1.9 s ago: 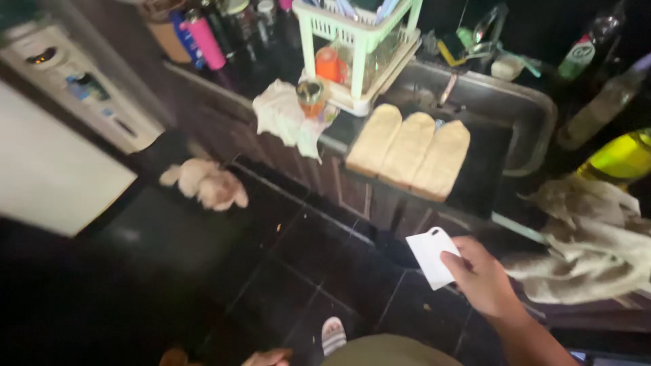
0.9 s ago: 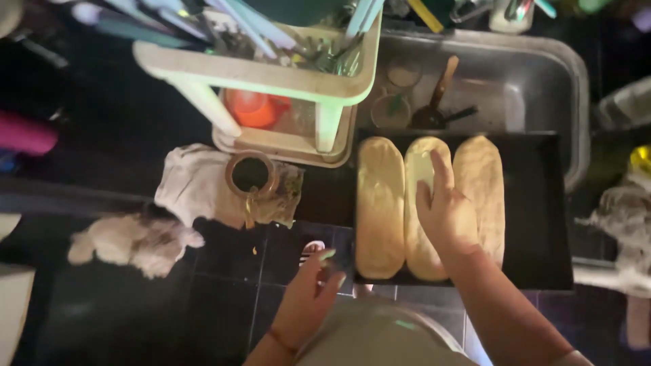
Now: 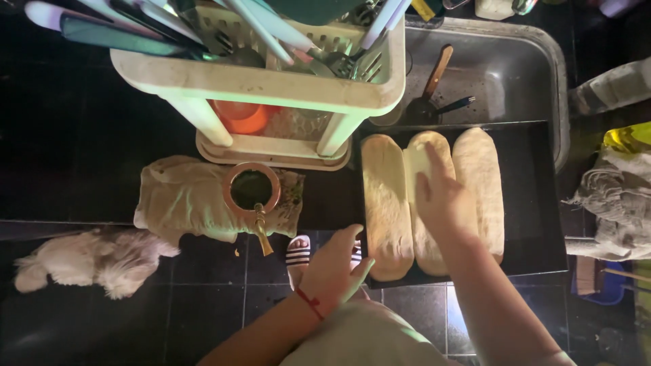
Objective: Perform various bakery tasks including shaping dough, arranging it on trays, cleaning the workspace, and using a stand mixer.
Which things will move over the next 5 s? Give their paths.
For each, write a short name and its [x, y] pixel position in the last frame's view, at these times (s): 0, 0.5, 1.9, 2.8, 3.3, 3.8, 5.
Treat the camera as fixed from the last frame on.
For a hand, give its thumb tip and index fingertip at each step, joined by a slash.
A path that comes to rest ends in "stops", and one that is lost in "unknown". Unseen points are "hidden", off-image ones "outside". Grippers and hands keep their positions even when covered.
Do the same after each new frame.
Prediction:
white plastic dough scraper: [419, 173] [419, 182] [421, 221] [440, 182] [421, 156] [419, 186] [435, 236]
left hand: [369, 261]/[359, 226] [368, 260]/[356, 227] [367, 262]/[356, 225] [403, 155]/[405, 149] [396, 161]/[393, 162] [399, 148]/[396, 152] [408, 239]/[408, 237]
right hand: [421, 177]/[428, 144] [421, 193]/[429, 162] [423, 231]/[429, 200] [439, 194]/[458, 162] [416, 170]/[433, 138] [415, 199]/[423, 167] [441, 250]/[454, 223]

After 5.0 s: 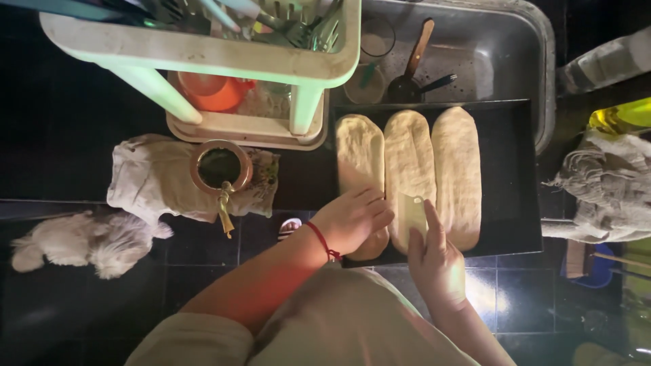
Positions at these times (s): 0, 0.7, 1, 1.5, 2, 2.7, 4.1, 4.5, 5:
white plastic dough scraper: [411, 219] [399, 219] [390, 221] [430, 224] [468, 227] [518, 222] [548, 190] stops
flat oblong dough piece: [361, 178] [362, 174] [363, 180] [363, 182] [380, 195] stops
flat oblong dough piece: [410, 180] [410, 180] [410, 180] [410, 180] [410, 180] [410, 184] [433, 171] [420, 174] [410, 173]
left hand: [383, 221]/[383, 218] [370, 218]/[382, 214] [363, 241]/[379, 214] [378, 240]/[382, 218] [403, 190]/[409, 173] [400, 130]/[386, 129] [485, 138]/[480, 106] [448, 119]/[443, 92] [431, 112]/[428, 89]
right hand: [417, 232]/[430, 206] [401, 231]/[409, 203] [393, 237]/[400, 208] [439, 235]/[452, 209] [476, 241]/[500, 215] [531, 237]/[558, 215] [413, 227]/[430, 209] [425, 219]/[438, 206] [412, 222]/[423, 207]

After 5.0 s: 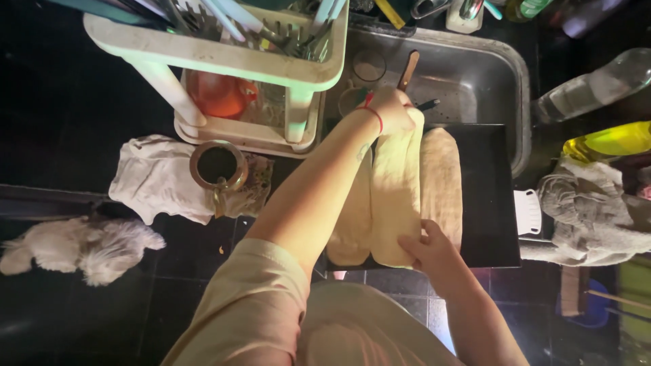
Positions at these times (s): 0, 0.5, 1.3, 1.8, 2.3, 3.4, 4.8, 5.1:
flat oblong dough piece: [397, 188] [391, 195] [394, 196] [398, 201] [401, 208] stops
left hand: [417, 133]/[415, 114] [405, 144]/[407, 133] [389, 135]/[397, 136] [419, 147]/[411, 150] [433, 142]/[425, 145] [437, 142]/[436, 133] [399, 167]/[405, 138] [406, 182]/[412, 144]
right hand: [398, 234]/[409, 222] [397, 241]/[416, 227] [410, 262]/[403, 250] [471, 264]/[468, 256] [478, 248]/[476, 244] [452, 240]/[452, 218] [481, 330]/[478, 318] [463, 362]/[467, 352]

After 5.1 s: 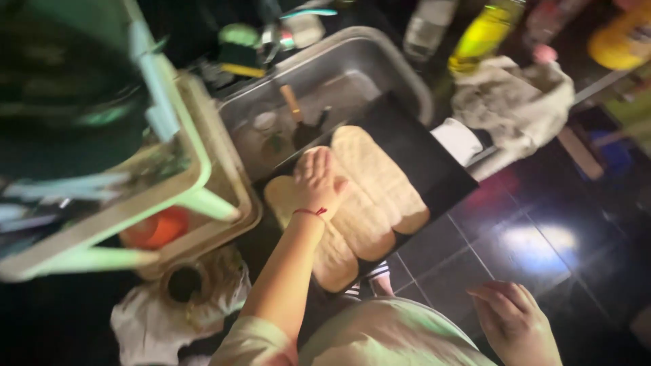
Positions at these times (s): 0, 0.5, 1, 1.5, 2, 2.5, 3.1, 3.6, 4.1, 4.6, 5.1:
left hand: [347, 182]/[328, 151] [419, 207]/[421, 186] [649, 237]/outside outside outside outside outside outside outside outside outside
right hand: [477, 299]/[471, 289] [600, 356]/[600, 347] outside outside outside outside outside outside outside outside outside

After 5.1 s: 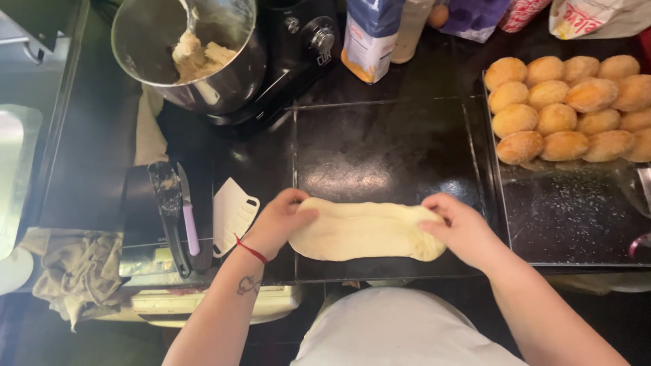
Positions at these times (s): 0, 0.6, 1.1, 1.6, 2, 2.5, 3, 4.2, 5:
flat oblong dough piece: [367, 231] [378, 231] [510, 339] outside outside outside outside outside outside
left hand: [314, 211]/[308, 199] [321, 238]/[319, 223] [418, 291]/[414, 273] outside outside outside outside outside outside
right hand: [424, 225]/[421, 205] [419, 227]/[424, 215] [563, 335]/[560, 301] outside outside outside outside outside outside

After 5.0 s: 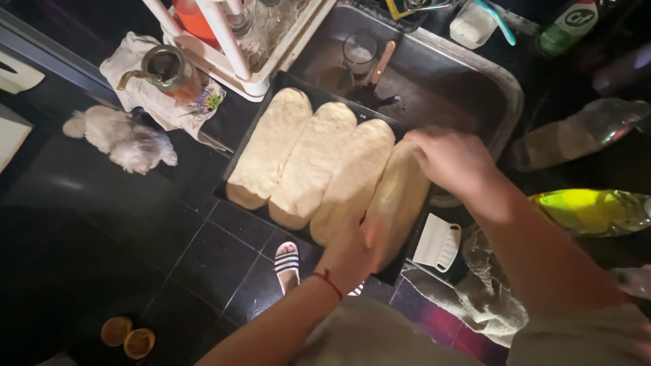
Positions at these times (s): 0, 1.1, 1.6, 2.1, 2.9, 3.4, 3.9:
left hand: [364, 254]/[372, 237] [357, 240]/[362, 243] [374, 245]/[362, 243] [374, 241]/[378, 238] [360, 276]/[389, 252] [377, 232]/[405, 190] [380, 220]/[399, 179]
right hand: [420, 152]/[408, 142] [398, 277]/[397, 276] [382, 262]/[390, 258] [383, 252]/[384, 249] [386, 283]/[393, 285] [385, 283]/[393, 288] [389, 286]/[396, 293]

